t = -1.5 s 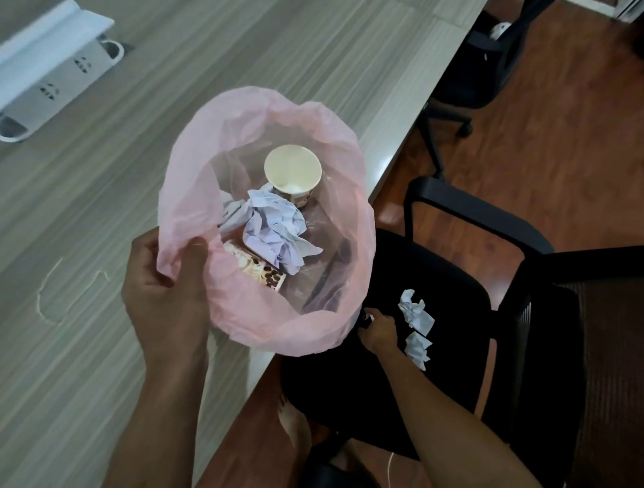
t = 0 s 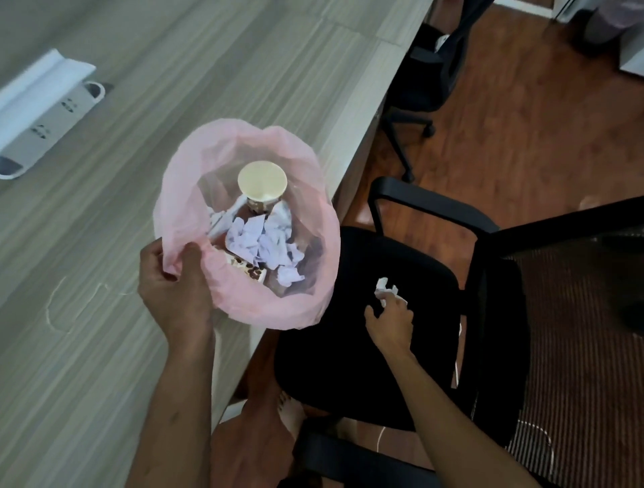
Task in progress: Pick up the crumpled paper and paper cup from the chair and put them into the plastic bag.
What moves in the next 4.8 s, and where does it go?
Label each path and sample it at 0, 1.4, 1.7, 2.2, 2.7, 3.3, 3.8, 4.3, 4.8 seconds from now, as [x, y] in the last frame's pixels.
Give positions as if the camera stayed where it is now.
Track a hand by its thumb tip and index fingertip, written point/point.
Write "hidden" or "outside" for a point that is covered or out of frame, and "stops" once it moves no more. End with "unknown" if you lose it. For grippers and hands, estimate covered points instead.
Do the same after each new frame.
pink plastic bag: [248, 223] [243, 217] [252, 213] [254, 210] [253, 217] [224, 240] [97, 272] [100, 277] [100, 277]
crumpled white paper: [388, 293] [283, 226] [294, 224] [294, 224] [294, 224] hidden hidden hidden hidden
crumpled white paper: [355, 289] [355, 289] [355, 289] [372, 290] [368, 199] [269, 216] [269, 216] hidden hidden
left hand: [189, 246]/[177, 239] [176, 233]/[170, 224] [189, 231]/[179, 223] [193, 235]/[186, 231] [188, 246]/[181, 237] [134, 261]/[123, 245] outside [93, 288]/outside outside/[598, 347]
right hand: [370, 310]/[380, 299] [306, 222]/[300, 186] [381, 262]/[386, 251] [372, 309]/[380, 286] [359, 220]/[384, 193] [290, 230]/[303, 190] [185, 252]/[198, 213] [256, 269]/[272, 240] outside

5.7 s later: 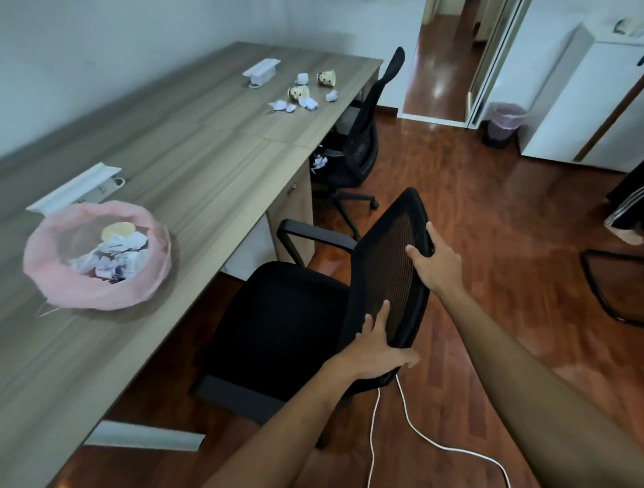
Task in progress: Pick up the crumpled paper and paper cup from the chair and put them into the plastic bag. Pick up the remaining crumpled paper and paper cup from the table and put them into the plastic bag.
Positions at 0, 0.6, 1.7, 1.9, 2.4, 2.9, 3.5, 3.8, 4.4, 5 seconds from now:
pink plastic bag: [98, 256] [98, 256] [98, 256] [98, 256] [104, 257] [157, 185] [267, 123] [282, 102] [285, 88] [292, 85]
black mesh office chair: [332, 317] [279, 293] [207, 289] [207, 289] [207, 289] [207, 289] [207, 289] hidden hidden hidden
left hand: [414, 363]/[387, 301] [290, 339]/[288, 289] [177, 283]/[179, 266] [125, 236]/[117, 228] [53, 253]/[46, 262] [109, 187]/[118, 188] [230, 121]/[233, 125] [250, 102]/[254, 102] [256, 88]/[259, 87] [268, 91]/[271, 88]
right hand: [409, 244]/[430, 222] [318, 234]/[339, 209] [205, 213]/[229, 193] [171, 213]/[193, 203] [152, 240]/[167, 243] [208, 158]/[205, 161] [301, 105]/[300, 108] [311, 90]/[309, 94] [305, 81]/[302, 83] [300, 78]/[302, 80]

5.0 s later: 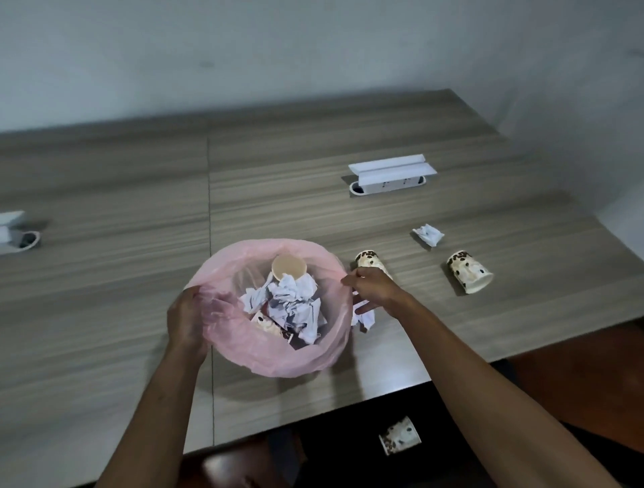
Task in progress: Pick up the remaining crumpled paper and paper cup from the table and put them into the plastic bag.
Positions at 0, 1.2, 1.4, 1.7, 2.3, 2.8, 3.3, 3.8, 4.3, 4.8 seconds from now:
pink plastic bag: [274, 307] [248, 315] [252, 313] [242, 312] [220, 319] [233, 316] [234, 313] [236, 310] [239, 309] [257, 306]
crumpled white paper: [363, 316] [277, 264] [241, 300] [203, 314] [203, 314] [203, 314] [203, 314] hidden hidden hidden
small crumpled white paper: [333, 287] [333, 287] [333, 287] [329, 288] [321, 292] [281, 257] [255, 322] hidden hidden hidden
crumpled white paper: [317, 267] [317, 267] [317, 267] [317, 267] [317, 267] [317, 267] [317, 267] [310, 269] [297, 247] [267, 305]
left hand: [204, 292]/[209, 292] [178, 303]/[184, 301] [183, 300]/[191, 299] [163, 295]/[174, 290] [138, 307]/[148, 304] [161, 303]/[171, 300] [163, 301]/[172, 298] [165, 298]/[174, 293] [175, 296]/[183, 292] [202, 296]/[210, 295]
right hand: [343, 281]/[343, 285] [291, 280]/[297, 267] [255, 306]/[257, 288] [286, 267]/[288, 263] [321, 294]/[324, 287] [262, 262]/[276, 250] [287, 256]/[290, 256] [306, 273]/[307, 267] [277, 262]/[290, 250] [315, 267]/[317, 258]

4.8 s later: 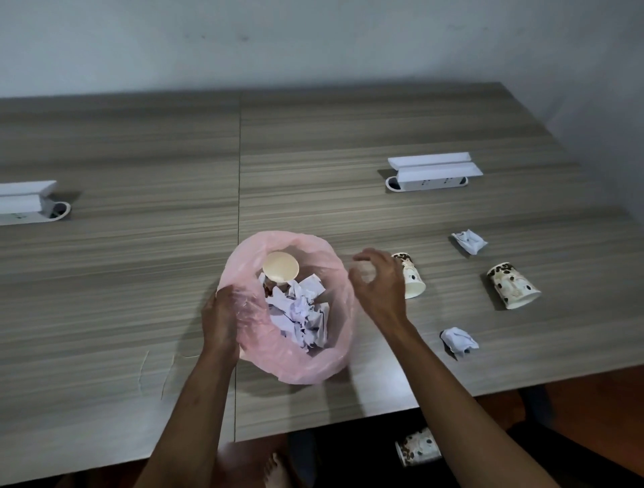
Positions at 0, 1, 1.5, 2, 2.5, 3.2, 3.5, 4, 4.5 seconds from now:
pink plastic bag: [289, 306] [278, 306] [283, 304] [371, 302] [376, 304] [370, 306] [374, 306] [371, 306] [369, 309]
crumpled white paper: [459, 340] [459, 340] [459, 340] [459, 340] [461, 332] [397, 339] hidden hidden hidden
patterned paper cup: [410, 276] [304, 249] [431, 270] stops
patterned paper cup: [512, 286] [512, 286] [512, 286] [512, 286] [512, 286] [512, 286] [515, 278] [481, 279] [384, 315]
left hand: [233, 290]/[241, 290] [213, 286]/[223, 283] [218, 283]/[227, 281] [307, 276]/[317, 276] [312, 277]/[322, 278] [311, 282]/[322, 282] [319, 282]/[327, 283] [313, 280]/[322, 279] [311, 286]/[319, 283]
right hand: [354, 270]/[356, 260] [309, 268]/[315, 243] [362, 281]/[361, 276] [452, 276]/[454, 286] [456, 324]/[469, 323] [442, 273]/[446, 266] [484, 282]/[504, 268] [466, 286]/[495, 274] [402, 340]/[394, 305]

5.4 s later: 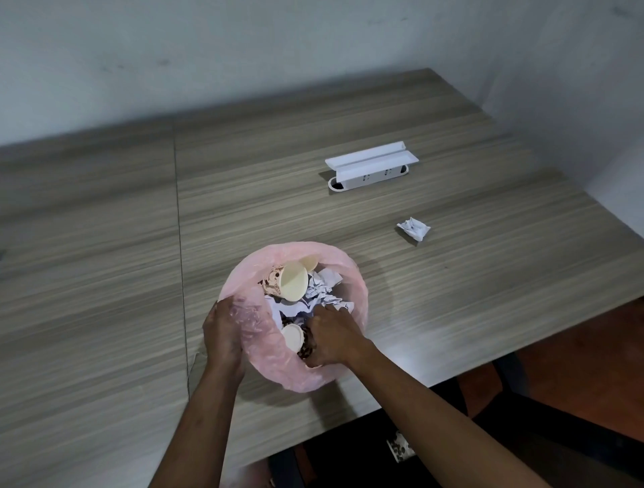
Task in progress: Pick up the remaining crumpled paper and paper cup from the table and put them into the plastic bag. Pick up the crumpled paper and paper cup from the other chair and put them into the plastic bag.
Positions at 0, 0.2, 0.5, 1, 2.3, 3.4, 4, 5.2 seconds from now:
pink plastic bag: [295, 316] [294, 314] [295, 310] [306, 303] [289, 309] stops
black mesh office chair: [493, 443] [493, 443] [493, 443] [493, 443] [493, 443] [493, 443] [493, 443] outside
crumpled white paper: [414, 229] [414, 229] [414, 229] [412, 225] [322, 287] [317, 300] hidden hidden
left hand: [236, 303]/[243, 297] [235, 300]/[242, 295] [239, 291]/[247, 287] [257, 276]/[262, 275] [226, 303]/[234, 297] [232, 316]/[200, 320] [348, 415]/[329, 390] outside
right hand: [307, 359]/[311, 324] [312, 358]/[308, 322] [344, 273]/[356, 267] [390, 234]/[404, 221] [324, 305]/[325, 279] [326, 318]/[323, 313] [480, 447]/[492, 430] outside

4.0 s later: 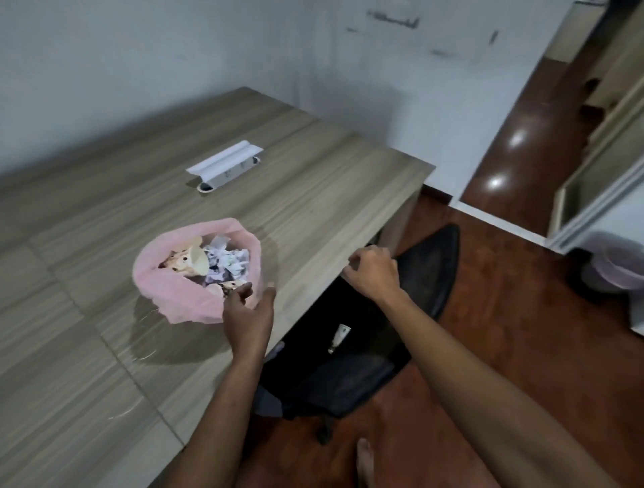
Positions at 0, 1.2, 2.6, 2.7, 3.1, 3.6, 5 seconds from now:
black mesh office chair: [362, 347] [416, 380] [497, 436] stops
crumpled white paper: hidden [404, 418] [404, 418] [404, 418] [383, 376] [383, 379] [204, 249]
left hand: [269, 287]/[253, 288] outside/[524, 439] [406, 383]/[383, 357] [378, 372]/[361, 350] [349, 381]/[338, 366] [349, 385]/[340, 373] [163, 255]/[125, 256]
right hand: [347, 265]/[353, 258] [531, 370]/[563, 324] [411, 344]/[425, 327] [387, 344]/[402, 332] [377, 390]/[391, 384] [382, 395]/[384, 382] [203, 266]/[211, 247]

